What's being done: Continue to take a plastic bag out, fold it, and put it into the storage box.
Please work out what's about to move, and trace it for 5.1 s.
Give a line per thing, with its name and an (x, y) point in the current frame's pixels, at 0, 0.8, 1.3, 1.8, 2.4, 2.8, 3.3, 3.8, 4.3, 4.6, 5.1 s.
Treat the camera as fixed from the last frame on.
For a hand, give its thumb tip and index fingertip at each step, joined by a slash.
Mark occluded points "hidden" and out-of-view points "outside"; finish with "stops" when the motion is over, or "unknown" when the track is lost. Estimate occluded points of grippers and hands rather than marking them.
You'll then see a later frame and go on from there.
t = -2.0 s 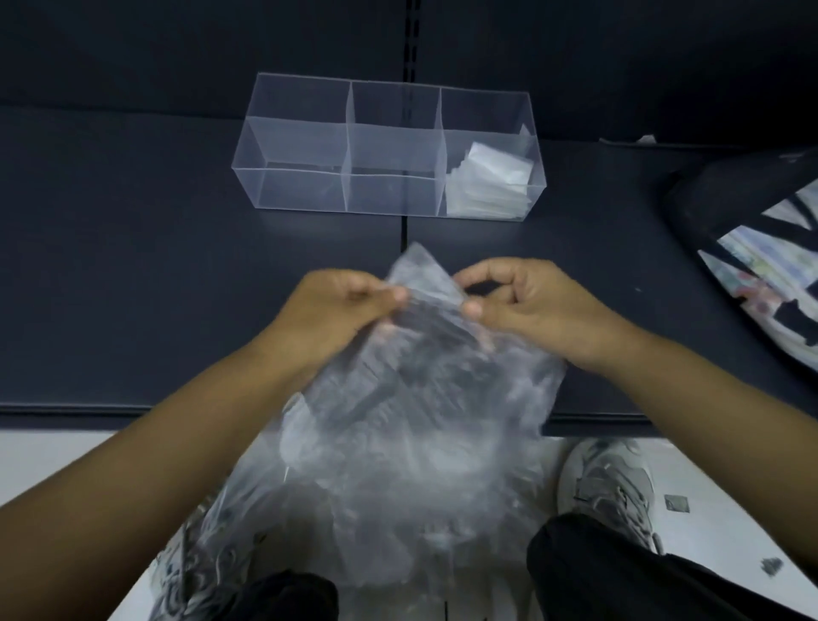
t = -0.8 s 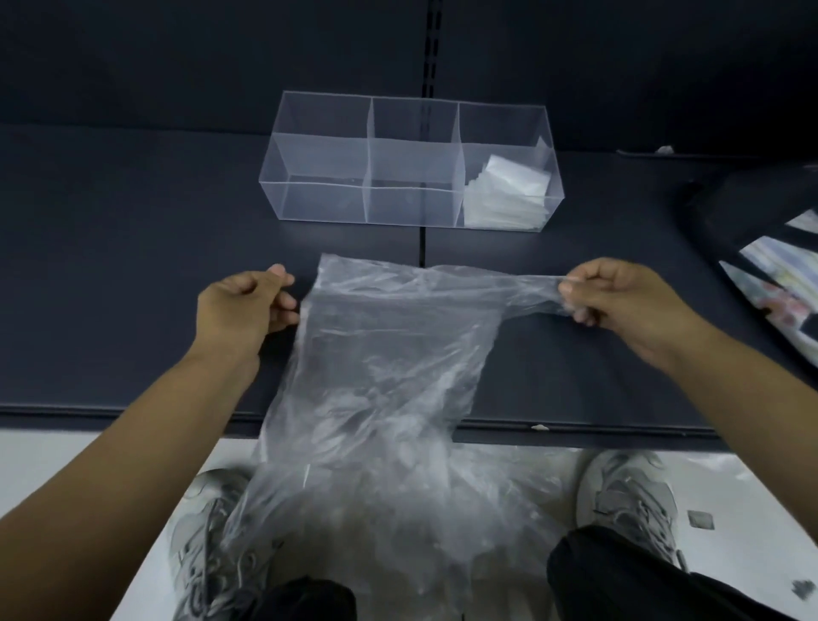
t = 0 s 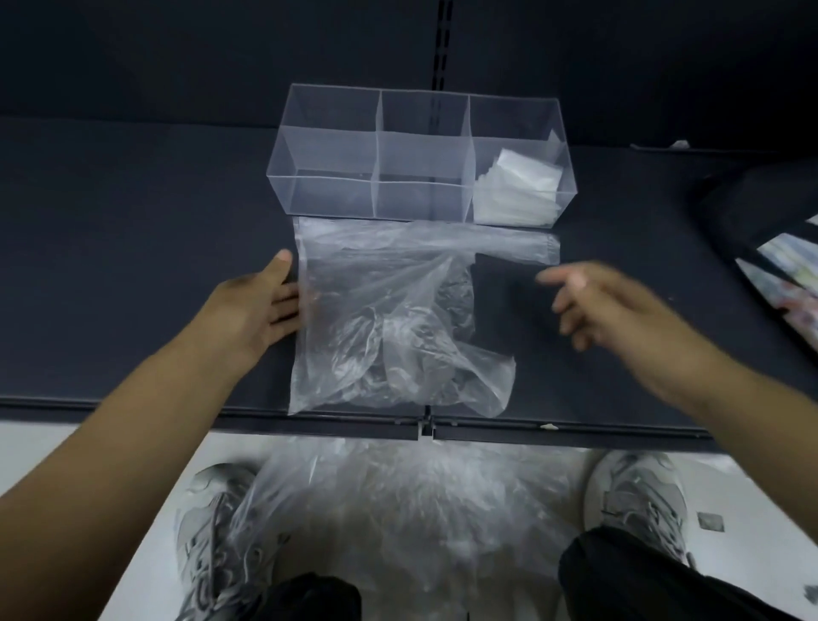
clear plastic bag: (396, 318) (406, 313) (434, 319) (453, 330) (432, 323) (436, 323) (454, 332) (443, 339) (424, 333) (425, 310) (423, 309)
left hand: (290, 250)/(301, 272) (301, 370)/(308, 378) (305, 376)/(310, 383) (317, 382)/(312, 403) (373, 301)/(353, 248) (365, 283)/(348, 240) (364, 304)/(342, 254) (370, 439)/(397, 394) (322, 372)/(338, 362) (324, 276)/(329, 287) (384, 323)/(388, 283)
right hand: (556, 275)/(538, 279) (591, 351)/(602, 390) (630, 369)/(617, 407) (646, 381)/(664, 364) (501, 334)/(517, 281) (583, 228)/(604, 225) (607, 233)/(617, 240) (453, 460)/(451, 393) (576, 402)/(575, 420) (587, 286)/(592, 299) (575, 268)/(584, 242)

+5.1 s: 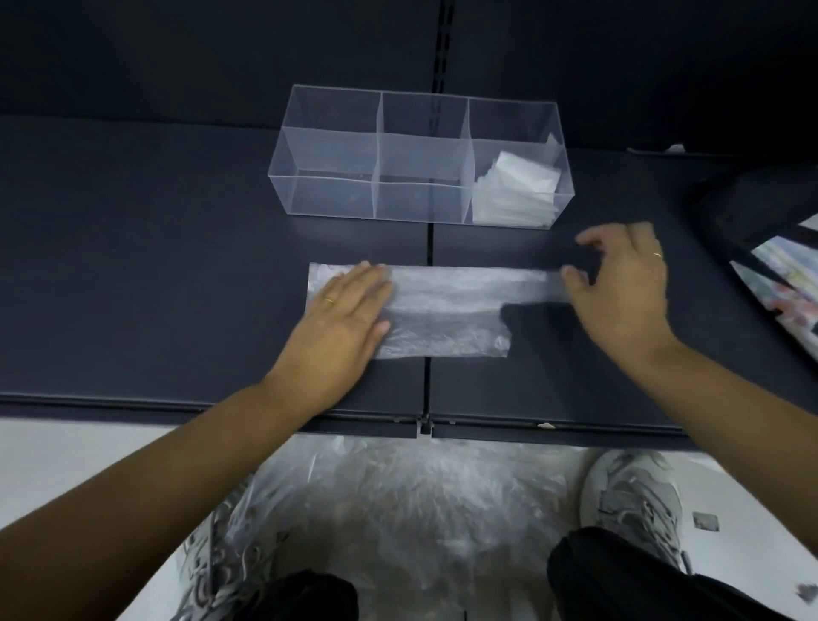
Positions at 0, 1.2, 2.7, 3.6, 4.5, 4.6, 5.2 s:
clear plastic bag: (422, 309) (430, 314) (443, 297) (474, 351) (449, 365) (442, 349) (447, 356)
left hand: (383, 322)/(388, 282) (433, 389)/(418, 317) (459, 364)/(439, 295) (518, 376)/(538, 372) (404, 317)/(391, 297) (496, 414)/(483, 366) (481, 426)/(469, 383)
right hand: (572, 269)/(581, 243) (509, 348)/(509, 352) (548, 287)/(553, 256) (597, 300)/(524, 302) (490, 404)/(496, 395) (488, 403)/(496, 393) (507, 424)/(488, 368)

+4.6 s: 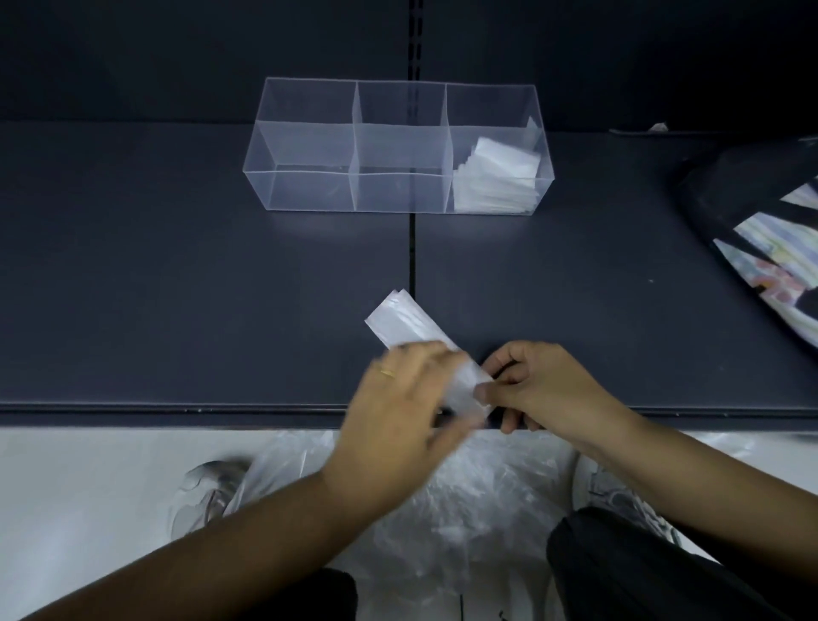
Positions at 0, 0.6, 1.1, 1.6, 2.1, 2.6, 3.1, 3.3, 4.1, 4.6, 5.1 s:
clear plastic bag: (424, 339) (429, 346) (429, 339) (427, 329) (425, 329) (417, 332) (430, 339) (438, 309) (411, 175) (398, 183) (406, 186)
left hand: (478, 401)/(464, 355) (466, 414)/(454, 372) (437, 359)/(439, 375) (419, 328)/(405, 300) (442, 380)/(432, 343) (421, 392)/(392, 356) (438, 323)/(401, 281) (423, 285)/(422, 300) (379, 330)/(371, 350) (383, 346)/(377, 362) (389, 387)/(387, 352)
right hand: (473, 391)/(480, 381) (489, 411)/(469, 356) (465, 382)/(450, 358) (432, 303)/(443, 315) (414, 302)/(429, 305) (430, 339)/(448, 337) (423, 330)/(453, 315) (444, 299)/(454, 272) (417, 155)/(421, 143) (391, 165)/(429, 192) (432, 270)/(442, 290)

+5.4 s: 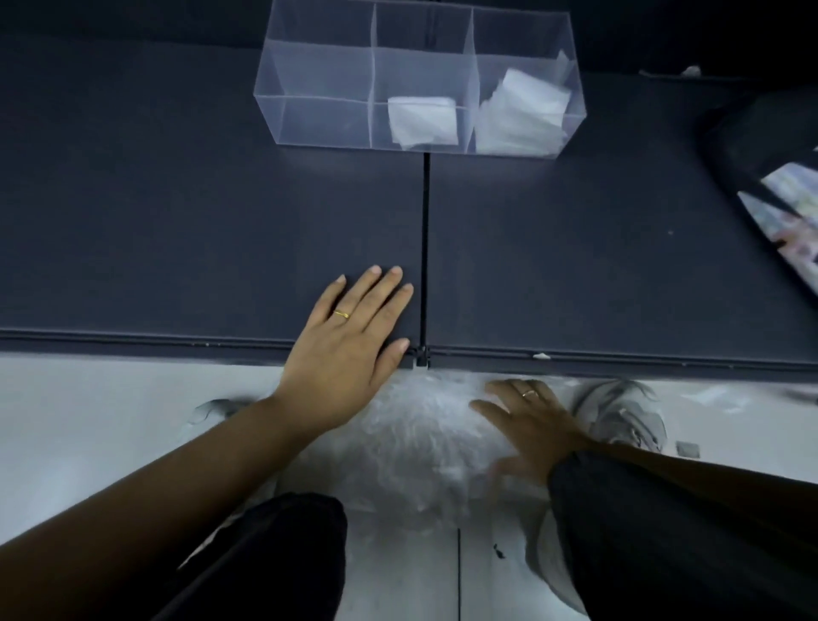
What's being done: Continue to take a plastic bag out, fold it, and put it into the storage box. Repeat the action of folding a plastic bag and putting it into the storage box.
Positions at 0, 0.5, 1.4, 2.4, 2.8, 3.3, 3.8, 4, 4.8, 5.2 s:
clear plastic bag: hidden (497, 412) (426, 259) (507, 276) (523, 278) (516, 316) (465, 328) (440, 345) (382, 319) (412, 260)
left hand: (400, 335)/(398, 287) (417, 316)/(420, 282) (462, 371)/(456, 280) (403, 251)/(401, 268) (467, 322)/(457, 280) (391, 288)/(403, 295) (357, 325)/(342, 307) (403, 197)/(402, 185) (336, 194)/(341, 215) (304, 159)/(302, 177)
right hand: (480, 467)/(470, 399) (502, 338)/(505, 369) (483, 357)/(467, 282) (536, 267)/(499, 190) (543, 232)/(526, 224) (646, 132)/(647, 183) (531, 236)/(528, 251) (462, 228)/(461, 238) (513, 260)/(532, 274) (580, 160)/(595, 150)

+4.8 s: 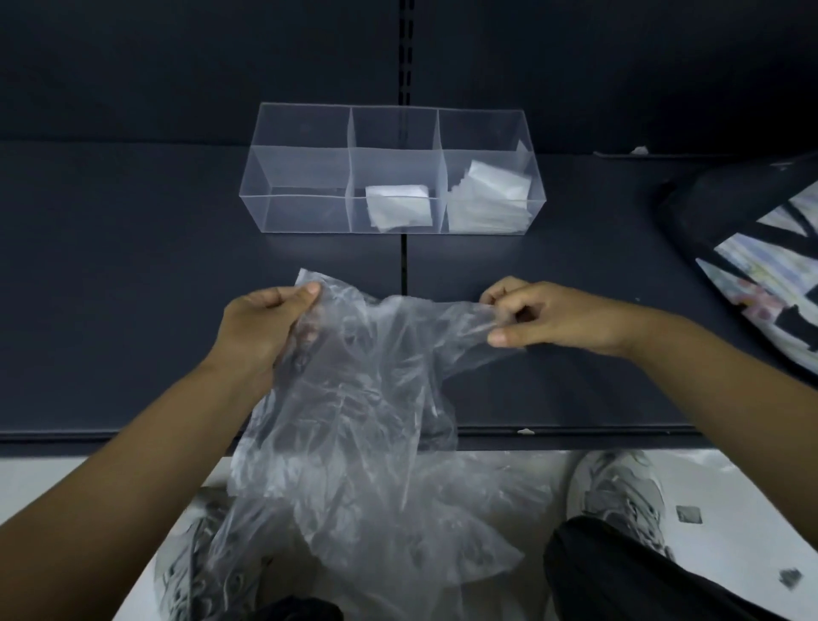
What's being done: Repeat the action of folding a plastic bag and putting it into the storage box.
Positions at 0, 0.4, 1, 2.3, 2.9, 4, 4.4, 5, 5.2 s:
clear plastic bag: (364, 403) (393, 338) (386, 368) (405, 342) (438, 342) (404, 352) (418, 336) (415, 325) (414, 328)
left hand: (318, 281)/(323, 301) (287, 249)/(285, 266) (315, 414)/(334, 432) (312, 415)/(317, 428) (373, 353)/(355, 307) (350, 434)/(355, 440) (301, 330)/(315, 337) (372, 346)/(356, 300) (385, 366)/(354, 300)
right hand: (487, 342)/(508, 351) (545, 239)/(558, 232) (485, 431)/(488, 429) (573, 381)/(609, 408) (373, 357)/(365, 304) (502, 409)/(497, 410) (579, 301)/(576, 316) (542, 279)/(550, 275) (453, 299)/(442, 254)

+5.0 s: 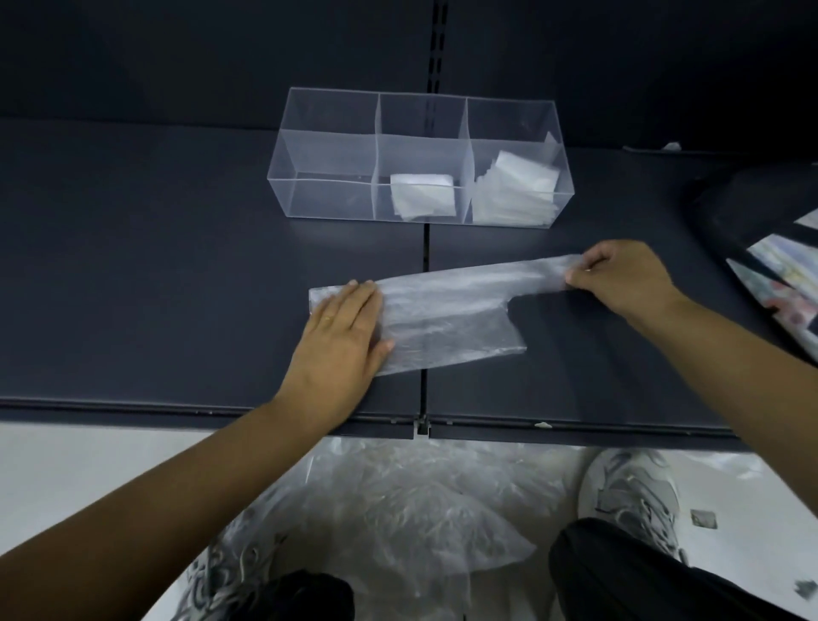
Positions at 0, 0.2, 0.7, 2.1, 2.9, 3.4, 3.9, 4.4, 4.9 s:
clear plastic bag: (435, 315) (435, 317) (437, 320) (424, 307) (442, 301) (452, 340) (458, 330) (432, 334) (417, 327)
left hand: (392, 334)/(378, 287) (406, 353)/(376, 287) (383, 368)/(331, 291) (319, 311)/(326, 316) (452, 369)/(425, 299) (528, 438)/(513, 328) (462, 325)/(492, 330) (423, 300)/(465, 323) (436, 324)/(462, 309)
right hand: (566, 274)/(574, 270) (476, 289)/(466, 243) (515, 301)/(524, 255) (496, 295)/(502, 311) (552, 292)/(551, 274) (573, 395)/(573, 385) (514, 377)/(467, 311) (457, 328)/(454, 328) (453, 273)/(433, 298)

